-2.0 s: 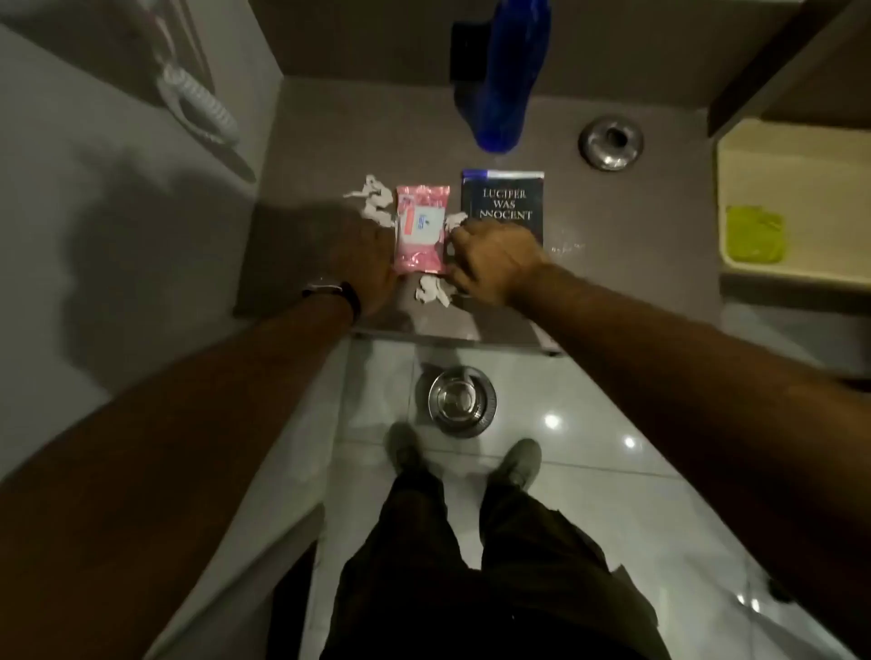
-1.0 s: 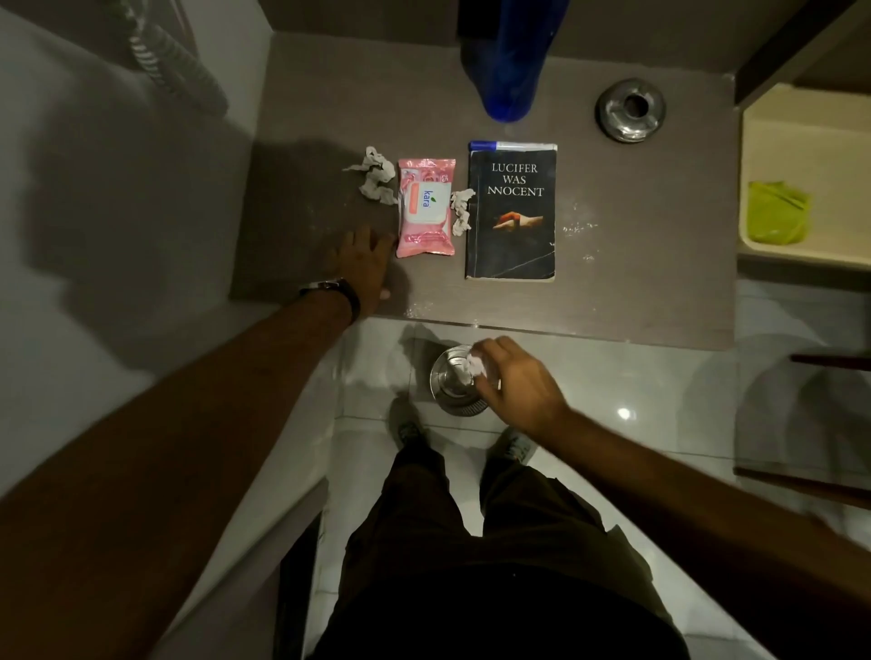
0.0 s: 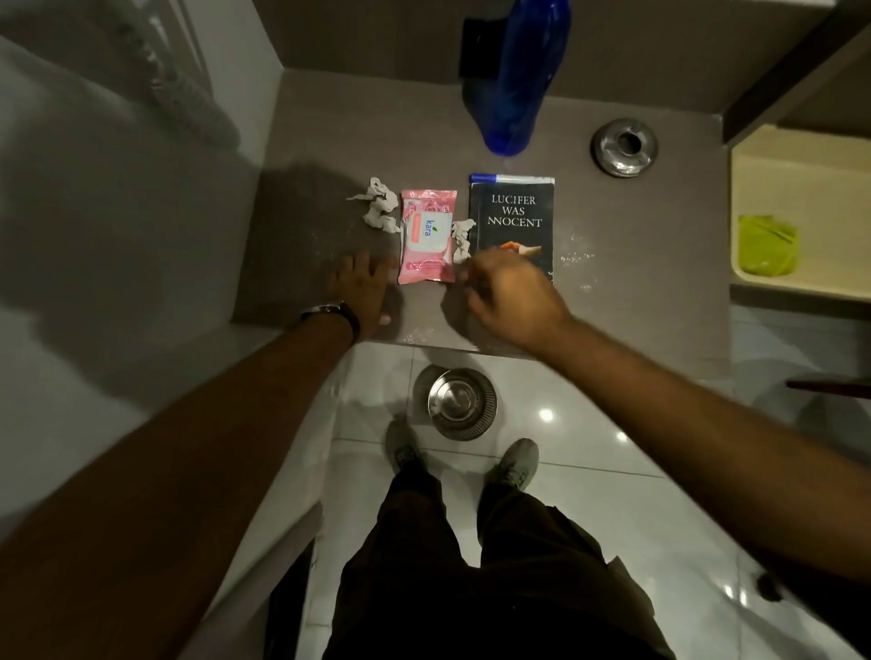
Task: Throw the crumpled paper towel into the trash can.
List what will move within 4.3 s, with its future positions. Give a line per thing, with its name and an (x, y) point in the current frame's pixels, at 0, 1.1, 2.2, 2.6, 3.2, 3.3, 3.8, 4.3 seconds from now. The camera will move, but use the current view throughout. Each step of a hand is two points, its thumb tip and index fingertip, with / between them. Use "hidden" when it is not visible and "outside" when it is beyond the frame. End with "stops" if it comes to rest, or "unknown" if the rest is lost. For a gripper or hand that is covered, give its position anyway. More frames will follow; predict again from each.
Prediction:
crumpled white paper towel: (461, 238) (499, 393) hidden hidden hidden hidden hidden hidden
crumpled white paper towel: (380, 204) (380, 204) (380, 204) (368, 217) (459, 283) (475, 348) (475, 390) hidden
right hand: (472, 289)/(468, 278) (483, 392)/(495, 384) (387, 233)/(383, 204) (380, 235)/(366, 210) (466, 301)/(459, 280) (475, 364)/(466, 342) (480, 411)/(479, 389) (491, 428)/(479, 418)

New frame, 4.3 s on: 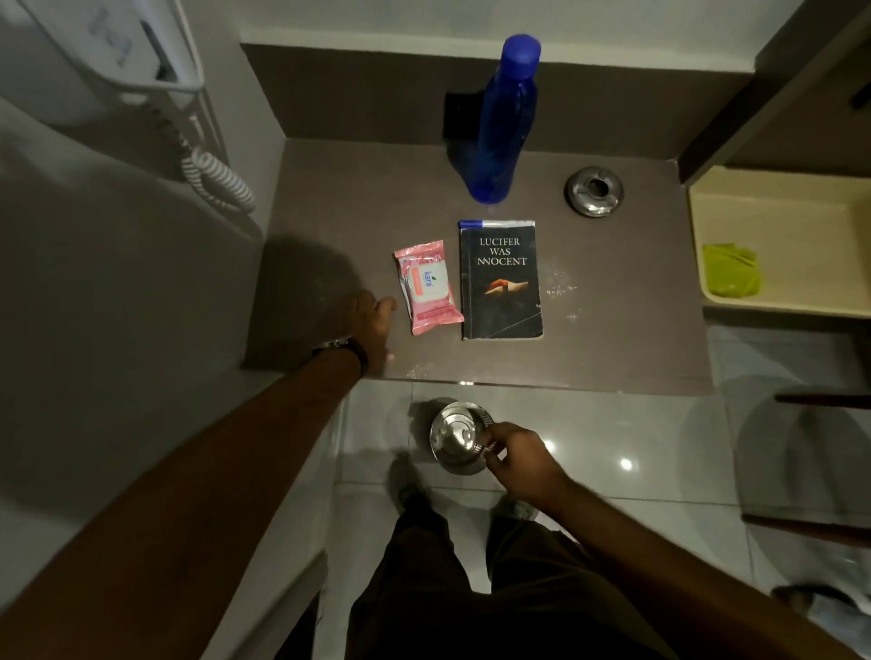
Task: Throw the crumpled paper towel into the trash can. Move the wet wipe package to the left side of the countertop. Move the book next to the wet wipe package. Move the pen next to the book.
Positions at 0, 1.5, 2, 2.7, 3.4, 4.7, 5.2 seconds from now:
pink wet wipe package: (427, 286) (298, 172) stops
black paperback book: (499, 282) (499, 282) (499, 282) (487, 285) (361, 179) (297, 137) (297, 137)
white pen with blue cap: (497, 223) (497, 223) (497, 223) (497, 223) (497, 223) (290, 247) (297, 235)
left hand: (391, 361)/(388, 312) (295, 212)/(278, 206) (372, 259)/(365, 243) (451, 324)/(444, 314) (329, 220)/(329, 214) (322, 376)/(324, 373) (331, 378)/(331, 374)
right hand: (494, 456)/(483, 448) (312, 222)/(318, 206) (431, 281)/(433, 272) (514, 322)/(525, 324) (395, 225)/(403, 218) (302, 256)/(298, 240) (313, 234)/(309, 227)

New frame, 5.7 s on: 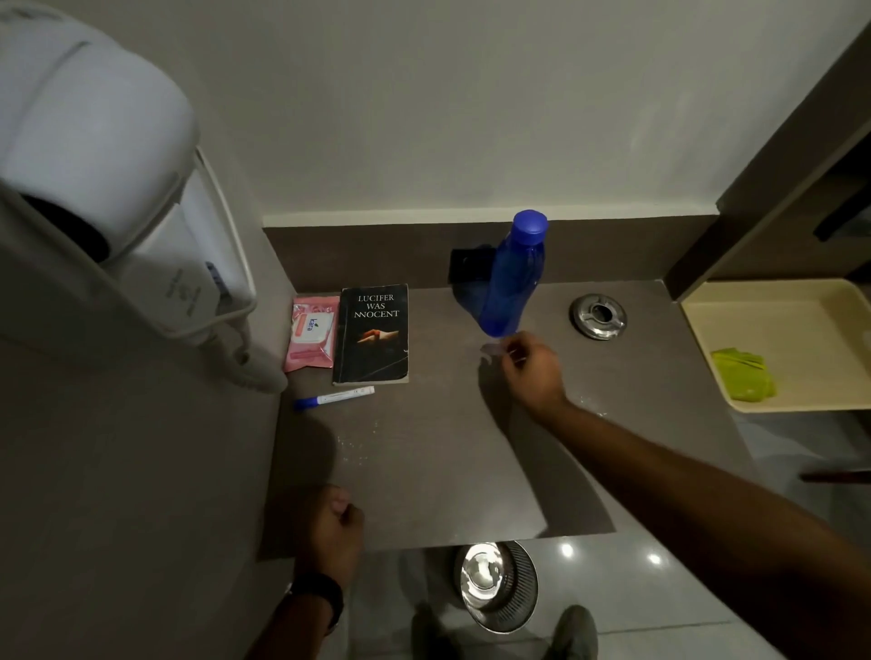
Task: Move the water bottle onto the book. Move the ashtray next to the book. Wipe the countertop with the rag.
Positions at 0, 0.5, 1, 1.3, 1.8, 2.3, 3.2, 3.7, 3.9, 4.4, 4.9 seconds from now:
blue water bottle: (513, 275) (513, 272) (408, 254) (359, 292) stops
round steel ashtray: (597, 317) (597, 317) (597, 317) (597, 317) (603, 314) (490, 357) (309, 323) stops
yellow-green rag: (743, 374) (743, 374) (743, 374) (743, 374) (743, 374) (743, 374) (743, 374) (743, 374) (717, 361) (727, 375) (640, 347)
left hand: (347, 521)/(352, 514) (373, 527)/(330, 501) (371, 516)/(327, 492) (371, 512)/(319, 488) (372, 521)/(329, 495) (370, 518)/(323, 491) (372, 523)/(329, 494) (381, 520)/(335, 493) (370, 527)/(328, 496) (367, 538)/(330, 506) (372, 532)/(334, 500)
right hand: (500, 352)/(502, 345) (491, 295)/(530, 259) (388, 285)/(418, 240) (345, 320)/(369, 270) (551, 326)/(580, 300) (499, 387)/(502, 365) (324, 373)/(307, 325) (637, 395)/(635, 372) (736, 360)/(745, 358) (724, 357)/(747, 374) (627, 365)/(623, 340)

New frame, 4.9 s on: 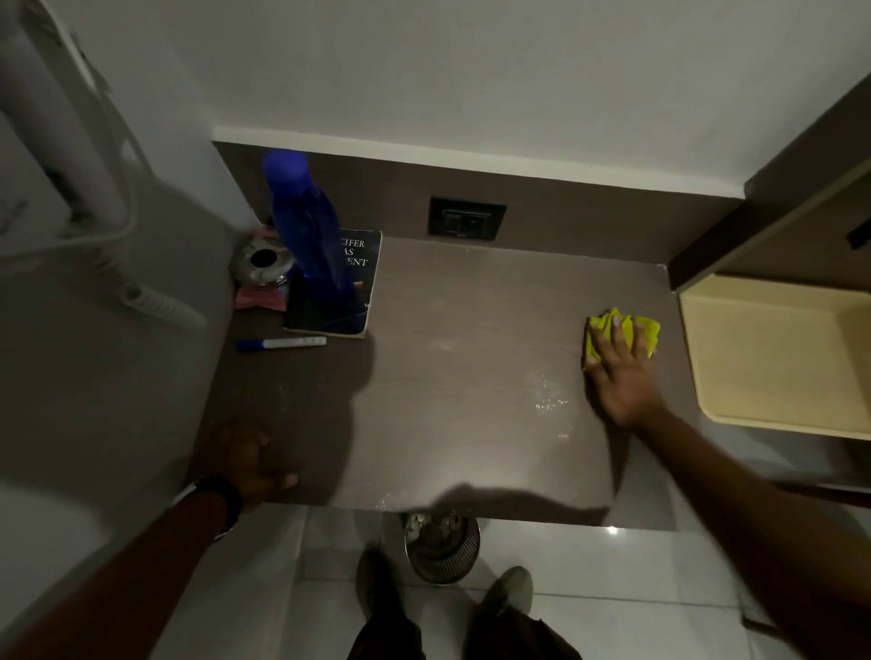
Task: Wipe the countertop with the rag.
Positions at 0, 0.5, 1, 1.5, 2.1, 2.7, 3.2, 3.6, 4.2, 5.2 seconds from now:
yellow-green rag: (622, 336) (501, 445) (543, 303) (444, 318) (543, 264) (370, 402) (238, 387) (343, 394) (222, 383) (463, 343)
left hand: (297, 486)/(264, 448) (296, 488)/(261, 452) (294, 485)/(261, 452) (292, 485)/(260, 450) (293, 487)/(259, 450) (294, 487)/(257, 452) (296, 473)/(257, 430) (295, 477)/(254, 448) (293, 482)/(214, 480) (297, 477)/(277, 451)
right hand: (599, 355)/(603, 327) (488, 494)/(476, 448) (513, 318)/(530, 289) (431, 344)/(424, 311) (536, 279)/(548, 267) (358, 456)/(347, 414) (262, 466)/(227, 416) (324, 434)/(325, 394) (224, 450)/(223, 422) (439, 369)/(446, 338)

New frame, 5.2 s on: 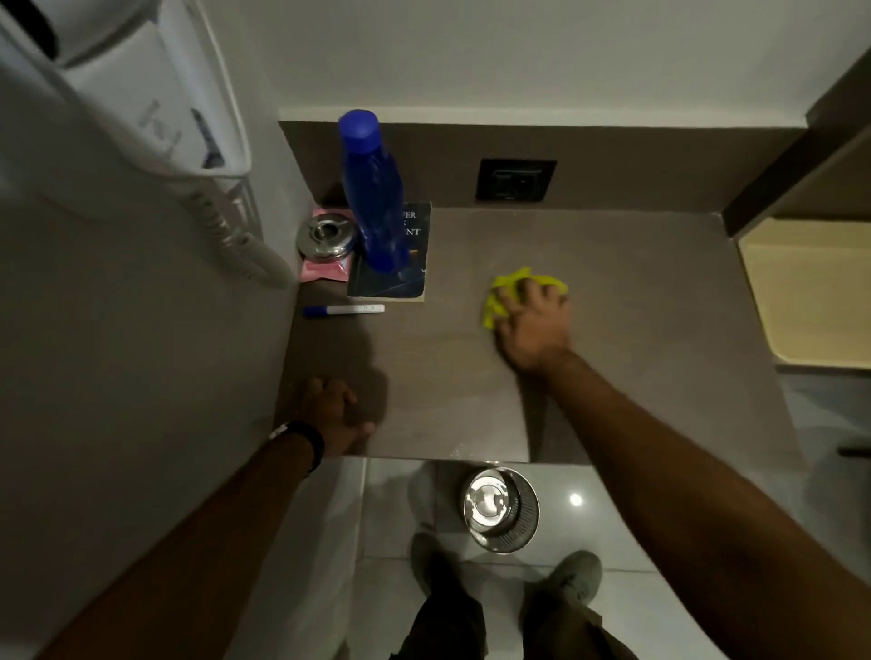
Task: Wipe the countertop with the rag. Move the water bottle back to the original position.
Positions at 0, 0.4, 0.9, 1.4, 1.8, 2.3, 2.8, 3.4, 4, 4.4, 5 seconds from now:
yellow-green rag: (521, 295) (530, 428) (635, 411) (597, 313) (505, 359) (517, 267) (453, 329) (631, 217) (610, 360) (792, 257) (777, 292)
right hand: (500, 323)/(503, 293) (525, 474)/(513, 436) (588, 431)/(613, 407) (572, 340)/(579, 306) (483, 420)/(477, 385) (493, 289)/(504, 258) (463, 358)/(441, 325) (622, 235)/(640, 212) (589, 394)/(595, 354) (789, 285)/(805, 250) (701, 330)/(700, 323)

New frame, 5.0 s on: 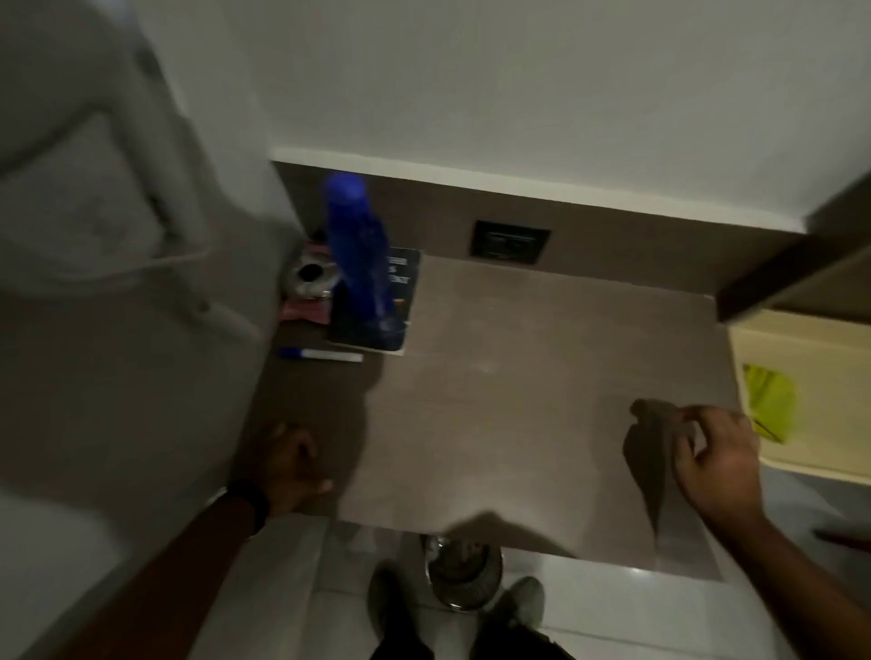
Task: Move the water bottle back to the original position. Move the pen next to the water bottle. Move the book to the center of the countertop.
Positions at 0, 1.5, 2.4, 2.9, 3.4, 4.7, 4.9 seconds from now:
black paperback book: (381, 320) (381, 320) (381, 320) (381, 320) (381, 320) (386, 345) (412, 389)
white pen with blue cap: (321, 355) (321, 355) (321, 355) (367, 376) (498, 332) stops
blue water bottle: (359, 252) (473, 251) (537, 257) stops
right hand: (684, 435)/(684, 424) (448, 295)/(482, 255) (370, 380)/(379, 355) (408, 384)/(399, 365) (537, 343)/(532, 332) (408, 385)/(437, 385) (442, 437)/(461, 437)

